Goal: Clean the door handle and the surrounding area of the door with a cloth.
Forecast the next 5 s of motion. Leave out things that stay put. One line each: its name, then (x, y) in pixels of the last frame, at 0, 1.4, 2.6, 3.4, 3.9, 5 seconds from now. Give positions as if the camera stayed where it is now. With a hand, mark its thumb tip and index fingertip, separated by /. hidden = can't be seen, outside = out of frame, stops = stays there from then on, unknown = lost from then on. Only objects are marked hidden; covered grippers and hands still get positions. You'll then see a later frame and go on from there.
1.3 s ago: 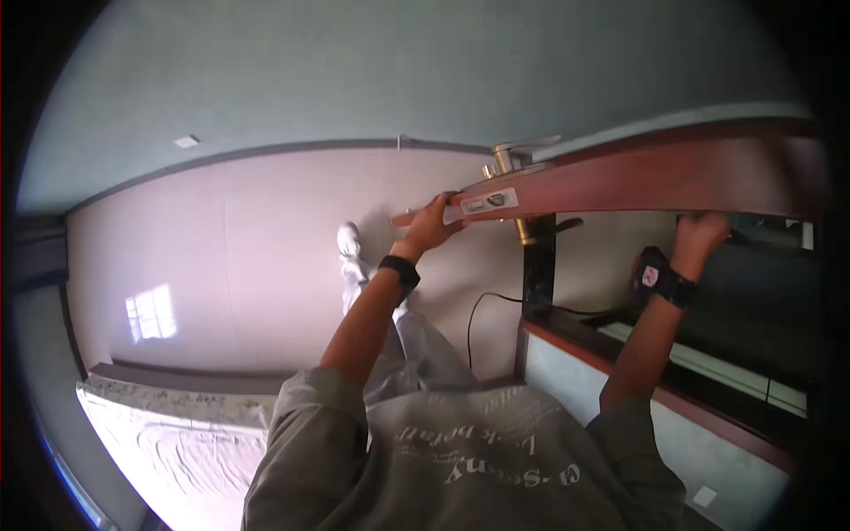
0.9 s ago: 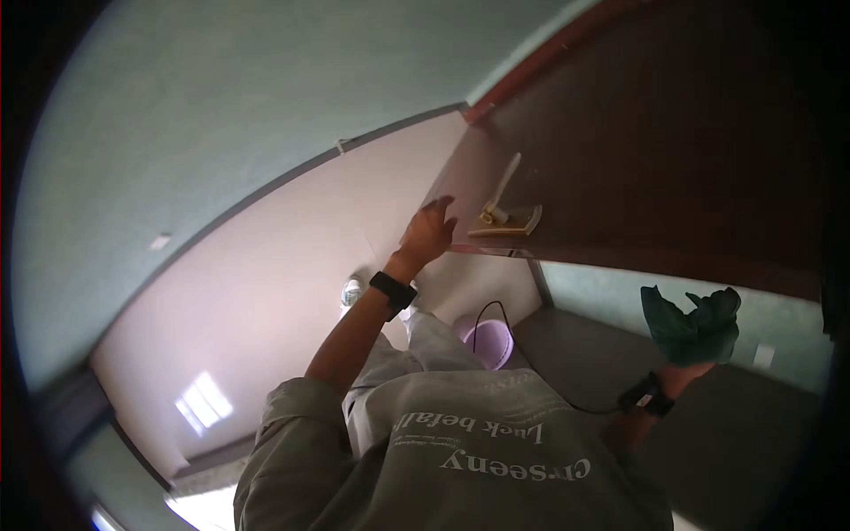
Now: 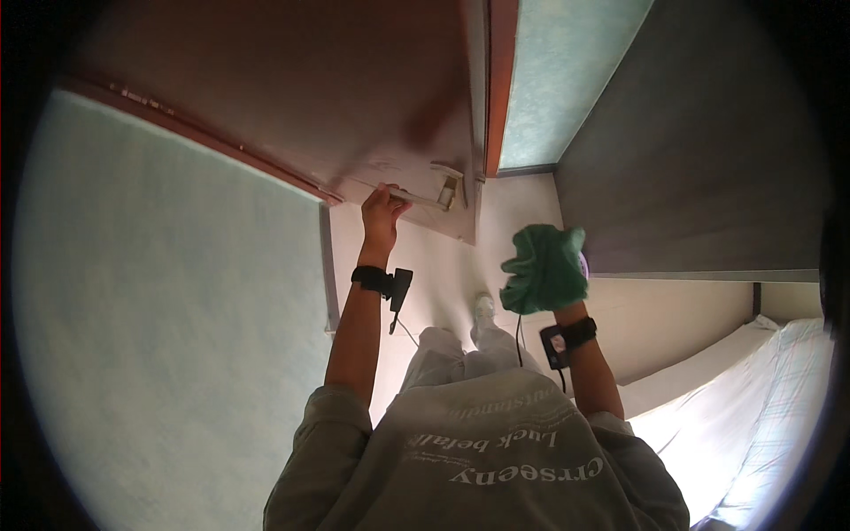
reddish-brown wooden door: (319, 100) (416, 182) (421, 185) (424, 184) (424, 186) (389, 177)
green cloth: (546, 268) (473, 293) (468, 309) (460, 331) (482, 336) (513, 320)
left hand: (379, 183)/(397, 188) (453, 290)/(449, 283) (449, 298)/(442, 291) (447, 301)/(434, 294) (477, 300)/(458, 298) (441, 291)/(436, 288)
right hand: (567, 226)/(536, 239) (481, 280)/(482, 291) (483, 292)/(486, 295) (475, 319)/(470, 313) (491, 340)/(487, 327) (506, 320)/(518, 310)

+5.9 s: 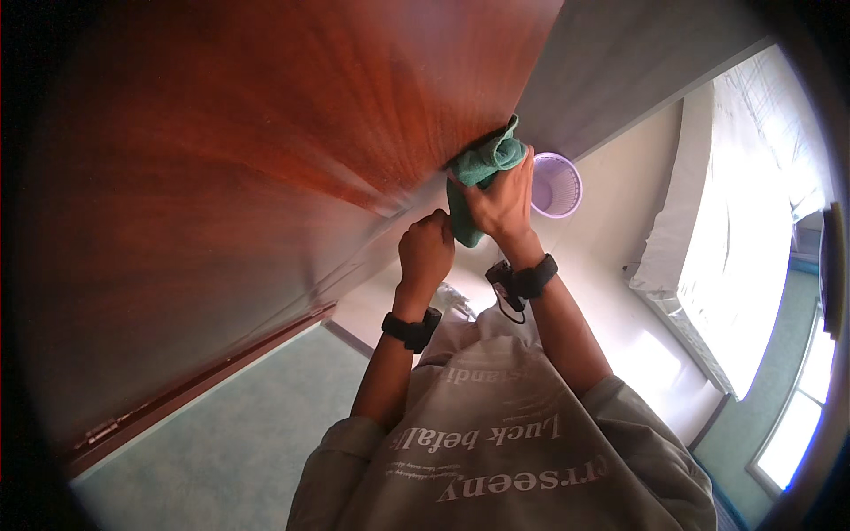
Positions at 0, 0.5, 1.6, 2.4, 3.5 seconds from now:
reddish-brown wooden door: (279, 173) (298, 177) (306, 175) (293, 180) (278, 183)
green cloth: (478, 175) (487, 185) (491, 189) (494, 186) (485, 194)
left hand: (448, 222)/(445, 226) (456, 227)/(453, 233) (458, 234)/(452, 237) (450, 238)/(450, 236) (443, 243)/(443, 239)
right hand: (466, 175)/(496, 143) (473, 183)/(487, 157) (484, 185)/(493, 155) (482, 177)/(489, 158) (479, 181)/(487, 164)

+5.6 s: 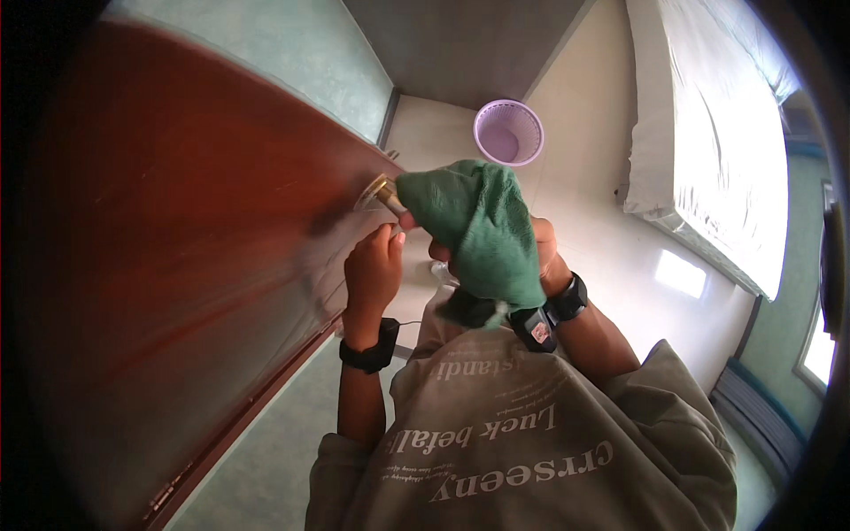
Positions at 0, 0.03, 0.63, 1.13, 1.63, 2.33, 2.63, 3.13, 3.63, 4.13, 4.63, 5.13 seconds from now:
reddish-brown wooden door: (212, 259) (208, 257) (195, 281) (162, 208) (171, 196) (181, 203) (184, 194) (176, 201) (185, 194) stops
green cloth: (478, 232) (484, 236) (463, 244) (381, 188) (370, 196) (370, 190) (371, 192) (377, 175) (385, 177) (392, 173) stops
left hand: (401, 237)/(391, 241) (399, 237)/(390, 242) (385, 249)/(386, 252) (395, 251)/(397, 212) (397, 260)/(400, 215) (398, 242)/(399, 207) (397, 243)/(398, 210) (393, 229)/(399, 207) (405, 233)/(409, 215) (405, 233)/(414, 209) stops
right hand: (510, 217)/(450, 209) (510, 218)/(446, 214) (494, 220)/(445, 227) (361, 199)/(401, 166) (348, 212)/(379, 166) (343, 200)/(366, 169) (345, 202)/(374, 160) (364, 155)/(375, 146) (372, 152)/(375, 149) (373, 158)/(386, 152) (383, 165)/(396, 149) (374, 163)/(399, 155)

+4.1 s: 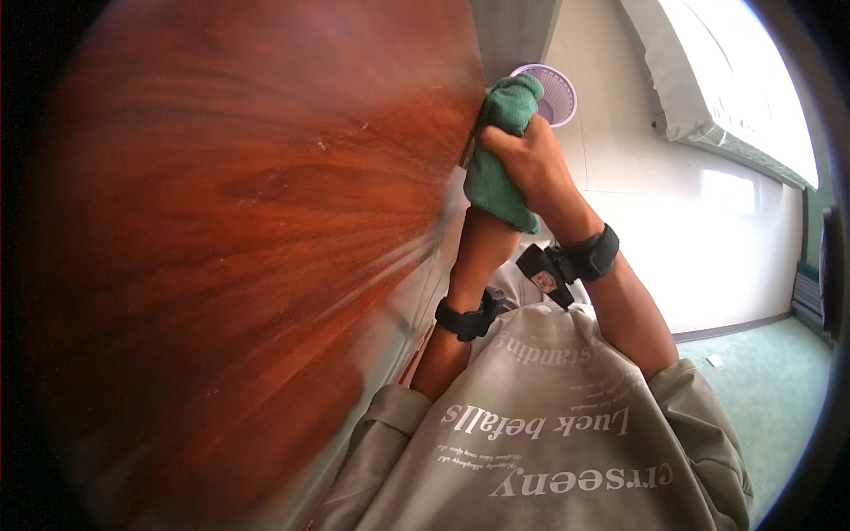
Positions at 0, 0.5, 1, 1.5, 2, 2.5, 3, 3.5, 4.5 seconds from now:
reddish-brown wooden door: (259, 239) (263, 241) (260, 238) (256, 241) (250, 242) (258, 231) (242, 230) (255, 215) (243, 228)
green cloth: (499, 150) (503, 155) (502, 151) (503, 155) (499, 156) (531, 153) (506, 152) (511, 134) (508, 142)
left hand: (519, 217)/(518, 190) (518, 217)/(514, 184) (518, 215)/(516, 188) (521, 206)/(521, 181) (517, 209)/(516, 196) (520, 225)/(520, 217) (517, 227)/(514, 198) (512, 213)/(514, 202) (522, 206)/(526, 199)
right hand: (480, 138)/(482, 134) (491, 142)/(492, 128) (483, 142)/(495, 134) (483, 141)/(494, 138) (493, 133)/(495, 129) (519, 131)/(513, 135) (491, 135)/(498, 142) (504, 123)/(503, 121) (495, 123)/(495, 126)

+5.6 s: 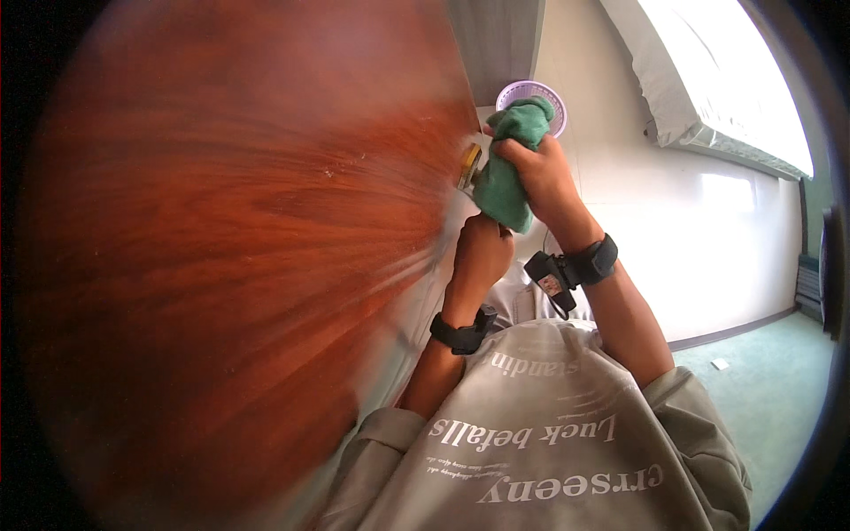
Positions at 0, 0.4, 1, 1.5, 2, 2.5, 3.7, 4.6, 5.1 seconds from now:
reddish-brown wooden door: (252, 239) (264, 246) (276, 258) (255, 252) (257, 254) (264, 249) (274, 273) (273, 274) (269, 268)
green cloth: (511, 162) (490, 169) (489, 170) (485, 183) (477, 170) (480, 166) (491, 165) (490, 156) (508, 155)
left hand: (503, 225)/(502, 225) (512, 225)/(511, 194) (523, 229)/(521, 194) (520, 232)/(513, 195) (513, 227)/(506, 190) (513, 220)/(503, 185) (526, 218)/(516, 182) (508, 229)/(513, 191) (499, 224)/(503, 214)
right hand: (497, 146)/(491, 137) (470, 165)/(483, 147) (470, 191)/(480, 145) (465, 215)/(466, 158) (459, 190)/(461, 141) (461, 179)/(465, 131) (474, 176)/(475, 137) (471, 180)/(470, 143) (489, 140)/(487, 128)

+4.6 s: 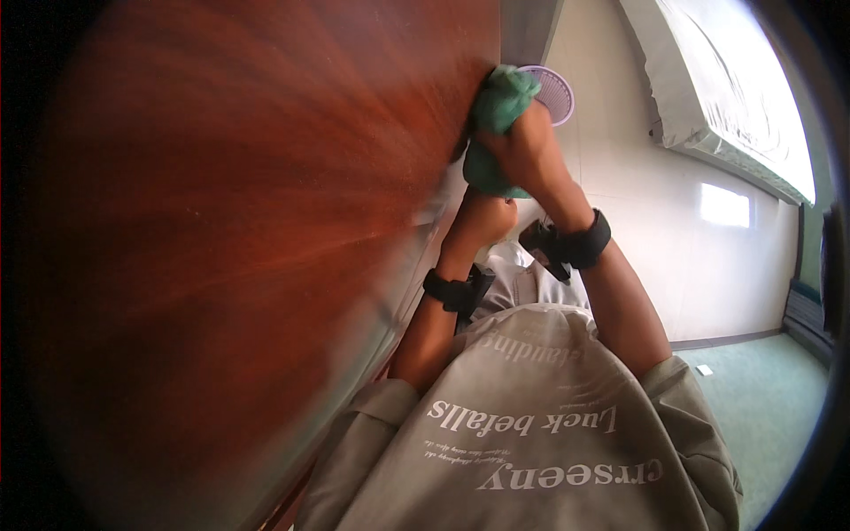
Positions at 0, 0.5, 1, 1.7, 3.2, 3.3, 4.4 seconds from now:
reddish-brown wooden door: (266, 232) (263, 225) (264, 221) (266, 221) (265, 215) (266, 214) (267, 207)
green cloth: (498, 126) (516, 127) (498, 136) (513, 125) (505, 139) (506, 139) (538, 130)
left hand: (509, 204)/(516, 167) (500, 197)/(505, 188) (511, 200)/(519, 170) (512, 200)/(516, 183) (508, 208)/(515, 169) (508, 209)/(516, 170) (520, 208)/(512, 208)
right hand: (478, 148)/(479, 112) (499, 111)/(498, 100) (482, 149)/(485, 111) (490, 147)/(491, 102) (483, 156)/(497, 105) (483, 157)/(497, 105) (519, 151)/(523, 108)

